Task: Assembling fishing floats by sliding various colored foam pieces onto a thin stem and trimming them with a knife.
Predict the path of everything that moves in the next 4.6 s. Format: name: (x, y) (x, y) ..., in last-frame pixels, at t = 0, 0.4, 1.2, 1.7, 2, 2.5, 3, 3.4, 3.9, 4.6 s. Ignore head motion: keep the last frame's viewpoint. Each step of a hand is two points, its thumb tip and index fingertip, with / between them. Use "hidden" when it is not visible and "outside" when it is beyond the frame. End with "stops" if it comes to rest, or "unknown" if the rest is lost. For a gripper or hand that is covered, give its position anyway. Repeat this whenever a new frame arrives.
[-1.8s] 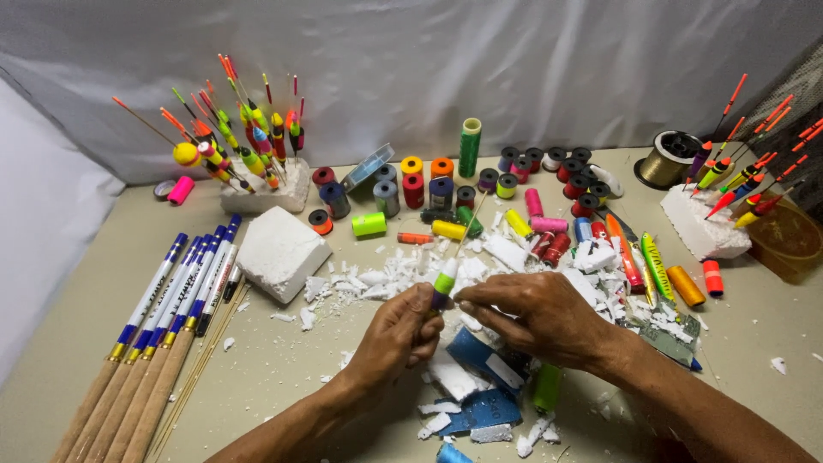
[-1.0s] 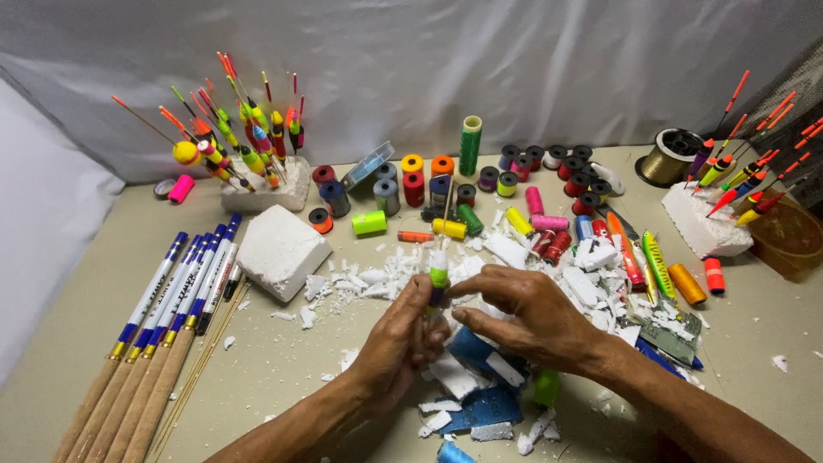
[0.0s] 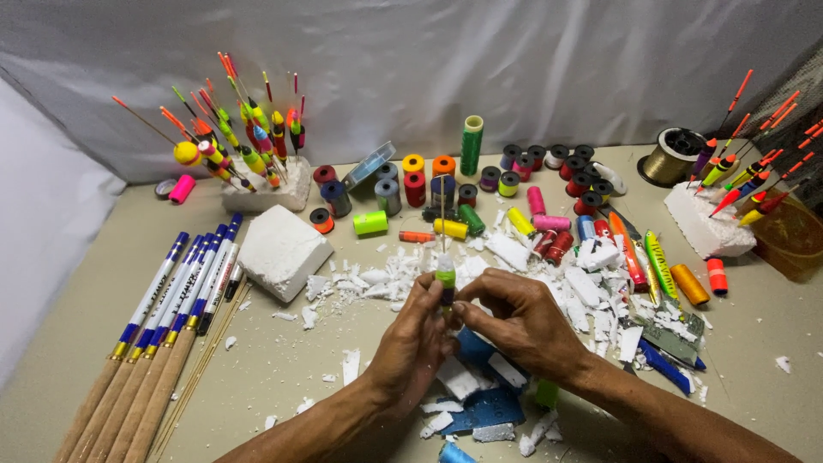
foam float with green and purple bands on a thin stem: (445, 279) (443, 279) (435, 275) (431, 273) (431, 270) (432, 267) (431, 268) (446, 280) stops
left hand: (440, 285)/(451, 276) (439, 283)/(448, 274) (432, 280)/(436, 277) (428, 279)/(436, 276) (426, 278)/(438, 278) (423, 277)/(431, 292) (420, 280)/(440, 281) (437, 290)/(452, 292) (437, 290)/(448, 289) (433, 285)/(446, 288)
right hand: (455, 309)/(453, 315) (451, 314)/(447, 299) (467, 315)/(473, 321) (473, 298)/(480, 315) (474, 292)/(481, 308) (470, 301)/(467, 304) (471, 301)/(466, 304) (453, 318)/(447, 303) (453, 320)/(457, 323) (454, 331)/(456, 336)

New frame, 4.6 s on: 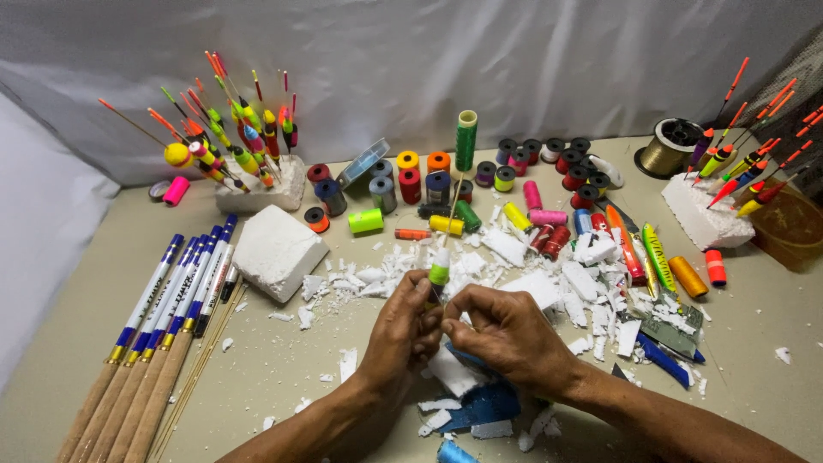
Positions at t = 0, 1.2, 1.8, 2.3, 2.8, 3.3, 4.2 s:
left hand: (427, 282)/(441, 286) (435, 290)/(448, 288) (432, 285)/(440, 285) (437, 291)/(450, 290) (434, 289)/(449, 287) (434, 290)/(447, 304) (437, 292)/(443, 298)
right hand: (449, 328)/(451, 334) (470, 289)/(467, 275) (459, 299)/(460, 293) (470, 289)/(469, 280) (461, 296)/(460, 285) stops

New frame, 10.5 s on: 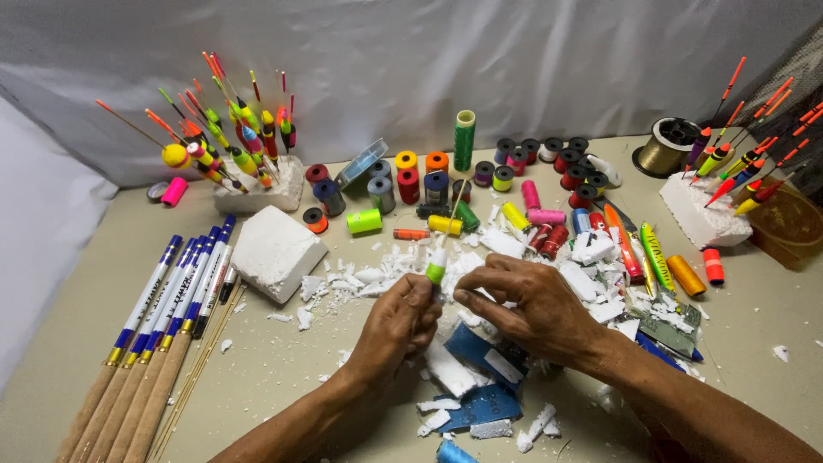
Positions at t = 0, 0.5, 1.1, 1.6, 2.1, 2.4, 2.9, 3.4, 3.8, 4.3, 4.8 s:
foam float with green and purple bands on a thin stem: (435, 273) (432, 276) (434, 279) (435, 277) (433, 275) (438, 271) (423, 266) (422, 264) (427, 266) (440, 281) (488, 282)
red utility knife: hidden hidden hidden hidden hidden hidden (669, 442) (649, 432) (568, 362) (508, 274) (536, 271)
left hand: (426, 283)/(436, 298) (416, 277)/(446, 288) (415, 276)/(443, 297) (430, 284)/(440, 291) (419, 275)/(446, 289) (431, 284)/(448, 283) (418, 277)/(438, 280) (417, 276)/(436, 274) (423, 279)/(441, 273) (435, 292)/(457, 284) (475, 295)/(497, 292)
right hand: (462, 301)/(459, 296) (461, 301)/(460, 297) (463, 301)/(460, 298) (462, 303)/(459, 296) (462, 301)/(459, 297) (462, 300)/(459, 296) (515, 250)/(502, 231) (615, 457)/(639, 414) (550, 378)/(530, 337) (500, 295)/(503, 263) (516, 289)/(511, 251)

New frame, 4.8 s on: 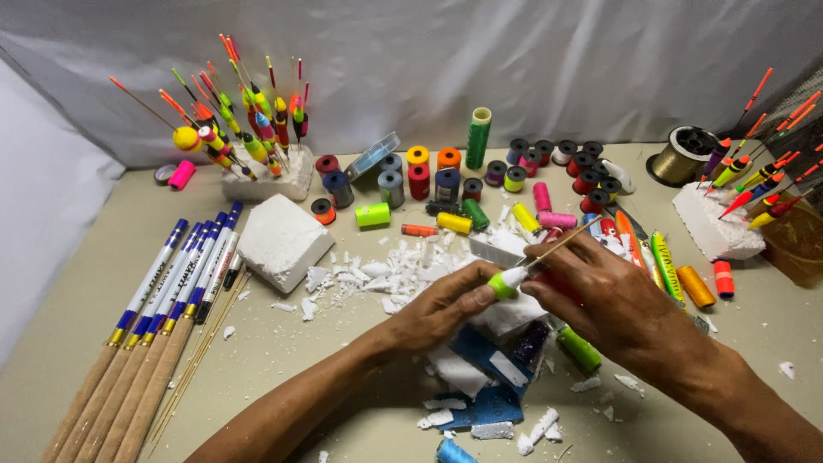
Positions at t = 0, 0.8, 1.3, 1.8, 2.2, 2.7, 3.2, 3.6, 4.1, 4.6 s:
foam float with green and purple bands on a thin stem: (502, 284) (538, 316) (523, 283) (473, 273) (443, 280) (435, 285) (434, 286) (441, 293) (430, 280) (440, 289)
red utility knife: (556, 277) (588, 292) (582, 283) (601, 301) (587, 308) (603, 348) stops
left hand: (488, 297)/(509, 294) (524, 321)/(544, 332) (512, 293)/(524, 302) (463, 284)/(489, 285) (433, 287)/(461, 285) (435, 299)/(454, 288) (435, 299)/(450, 290) (442, 307)/(459, 291) (430, 293)/(448, 284) (433, 298)/(455, 297)
right hand: (529, 293)/(525, 254) (578, 307)/(567, 287) (574, 305)/(578, 272) (593, 317)/(604, 297) (565, 319)/(577, 281) (451, 315)/(449, 293) (459, 308)/(469, 313) (455, 315)/(453, 308) (480, 296)/(478, 303) (462, 311)/(451, 281)

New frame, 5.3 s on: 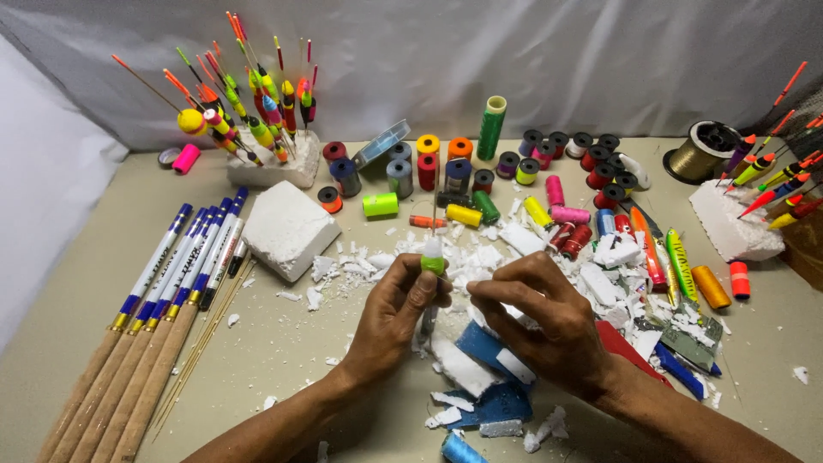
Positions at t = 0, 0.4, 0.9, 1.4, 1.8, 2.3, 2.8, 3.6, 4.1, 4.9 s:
foam float with green and purple bands on a thin stem: (432, 264) (431, 264) (434, 266) (432, 264) (448, 269) (449, 272) (454, 277) (457, 280) (452, 270) (463, 271)
left hand: (429, 280)/(447, 269) (434, 282)/(443, 271) (438, 285)/(442, 275) (442, 283)/(443, 273) (457, 286)/(454, 274) (460, 291)/(456, 271) (462, 295)/(459, 276) (462, 299)/(458, 279) (450, 290)/(437, 263) (465, 305)/(467, 286)
right hand: (481, 306)/(475, 288) (467, 316)/(460, 304) (483, 293)/(477, 268) (466, 307)/(452, 321) (473, 294)/(468, 293) (481, 283)/(479, 291) (478, 290)/(477, 281) (478, 295)/(467, 291) (477, 299)/(473, 280) (479, 298)/(477, 284)

